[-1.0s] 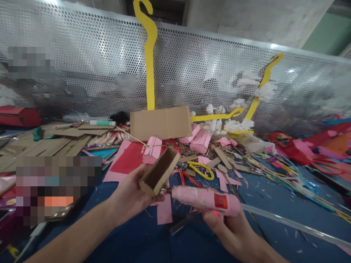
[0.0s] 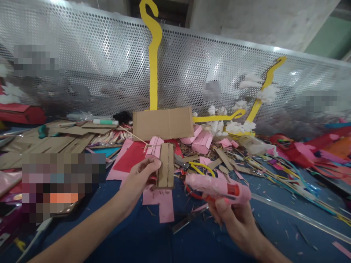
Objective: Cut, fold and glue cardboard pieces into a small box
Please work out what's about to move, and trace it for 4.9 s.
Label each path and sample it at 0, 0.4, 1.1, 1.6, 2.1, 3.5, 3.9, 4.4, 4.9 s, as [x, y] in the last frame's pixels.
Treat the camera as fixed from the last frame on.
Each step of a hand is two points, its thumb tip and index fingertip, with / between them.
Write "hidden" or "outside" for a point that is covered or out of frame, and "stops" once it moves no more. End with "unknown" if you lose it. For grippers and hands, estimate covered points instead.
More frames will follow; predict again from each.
small brown cardboard box: [166, 166] [166, 166] [161, 156] [163, 157] [162, 156] [175, 173] stops
pink hot glue gun: [219, 188] [218, 178] [259, 170] [271, 188] [268, 190] stops
left hand: [162, 162]/[161, 165] [163, 162]/[158, 165] [156, 160]/[156, 163] [159, 163]/[158, 165] [159, 162]/[157, 163] [171, 175]/[169, 171] stops
right hand: [214, 199]/[207, 202] [212, 183]/[208, 196] [253, 171]/[249, 186] [264, 193]/[270, 204] [278, 211]/[279, 202] [194, 173]/[189, 176] [187, 181]/[186, 186] [183, 185]/[183, 190] [205, 165]/[205, 181]

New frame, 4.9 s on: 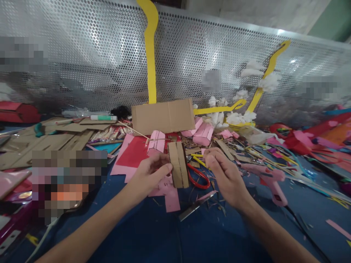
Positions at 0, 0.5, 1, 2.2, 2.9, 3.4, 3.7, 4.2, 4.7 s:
small brown cardboard box: [178, 165] [178, 163] [180, 166] [183, 164] [182, 162] [177, 156] [179, 159] [182, 160] [179, 159]
left hand: [175, 166]/[174, 163] [175, 164]/[172, 162] [175, 166]/[176, 163] [178, 173]/[176, 160] [170, 169]/[176, 155] [175, 160]/[172, 164] [178, 166]/[173, 162] [181, 174]/[178, 164] [180, 168]/[175, 169]
right hand: [209, 156]/[209, 171] [202, 159]/[199, 167] [189, 173]/[191, 181] [190, 173]/[200, 184] [190, 172]/[194, 180] [188, 175]/[186, 178] [188, 174]/[185, 175] [186, 176]/[187, 180] [187, 172]/[185, 177]

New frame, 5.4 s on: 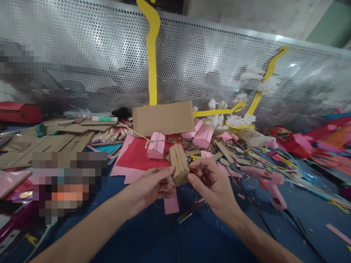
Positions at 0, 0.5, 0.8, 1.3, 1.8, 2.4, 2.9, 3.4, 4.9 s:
small brown cardboard box: [179, 164] [181, 164] [183, 164] [187, 168] [188, 170] [188, 169] [184, 179] [183, 183] [181, 186]
left hand: [177, 165]/[175, 178] [182, 173]/[175, 170] [181, 175]/[177, 166] [184, 183]/[181, 171] [185, 182]/[183, 169] [182, 178]/[184, 169] [181, 174]/[183, 162] [182, 178]/[181, 163] [181, 179]/[182, 164]
right hand: [189, 175]/[190, 169] [187, 182]/[184, 184] [203, 166]/[201, 175] [190, 172]/[197, 157] [204, 163]/[202, 149] [201, 166]/[200, 151] [194, 172]/[194, 183] [191, 177]/[193, 185] [187, 180]/[195, 191]

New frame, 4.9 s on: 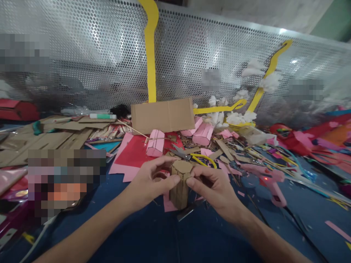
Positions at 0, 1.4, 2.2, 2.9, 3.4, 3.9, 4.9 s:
small brown cardboard box: [180, 184] [180, 184] [180, 185] [180, 185] [181, 171] [177, 164] [180, 159]
left hand: [180, 177]/[182, 162] [181, 176]/[180, 162] [182, 178]/[183, 163] [182, 177]/[181, 164] [166, 153]/[171, 168] [173, 164]/[172, 164] [180, 173]/[177, 163]
right hand: [187, 178]/[195, 189] [188, 176]/[191, 183] [187, 178]/[193, 189] [186, 177]/[193, 188] [190, 178]/[191, 187] [188, 182]/[181, 187] [183, 176]/[193, 187]

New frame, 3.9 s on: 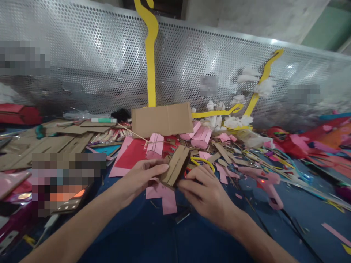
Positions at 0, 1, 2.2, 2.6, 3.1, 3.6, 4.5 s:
small brown cardboard box: [175, 167] [178, 162] [181, 170] [179, 167] [181, 168] [183, 170] [166, 152]
left hand: [171, 166]/[171, 166] [177, 175]/[175, 166] [180, 180]/[176, 168] [177, 174]/[174, 168] [180, 179]/[179, 171] [180, 182]/[179, 172] [162, 153]/[161, 154]
right hand: [185, 184]/[179, 189] [181, 178]/[191, 189] [183, 176]/[195, 187] [180, 183]/[182, 184] [184, 176]/[194, 189] [186, 173]/[198, 190] [197, 174]/[193, 164]

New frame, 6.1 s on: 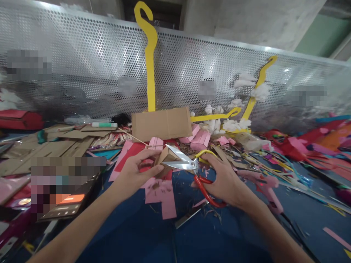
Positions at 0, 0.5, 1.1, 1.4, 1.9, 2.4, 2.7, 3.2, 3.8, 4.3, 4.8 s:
small brown cardboard box: [166, 162] [164, 165] [165, 165] [167, 162] [165, 163] [166, 167] [165, 167] [166, 169] [166, 168] [165, 163] [167, 168]
scissors with red and yellow handles: [195, 166] [195, 167] [196, 166] [202, 158] [194, 166] [196, 168] [195, 167] [195, 168] stops
left hand: [163, 165]/[163, 151] [164, 165]/[164, 153] [164, 167]/[164, 155] [163, 165]/[162, 153] [162, 165]/[163, 152] [164, 168]/[165, 156] [163, 167]/[165, 155] [165, 169]/[167, 157] [164, 168]/[166, 157] stops
right hand: [198, 178]/[196, 159] [195, 181]/[204, 174] [196, 176]/[208, 177] [195, 170]/[207, 168] [194, 175]/[199, 166] [194, 175]/[202, 170] [194, 175]/[201, 166] [192, 175]/[206, 173] [195, 172]/[210, 174] [195, 174]/[201, 168] [194, 173]/[207, 175]

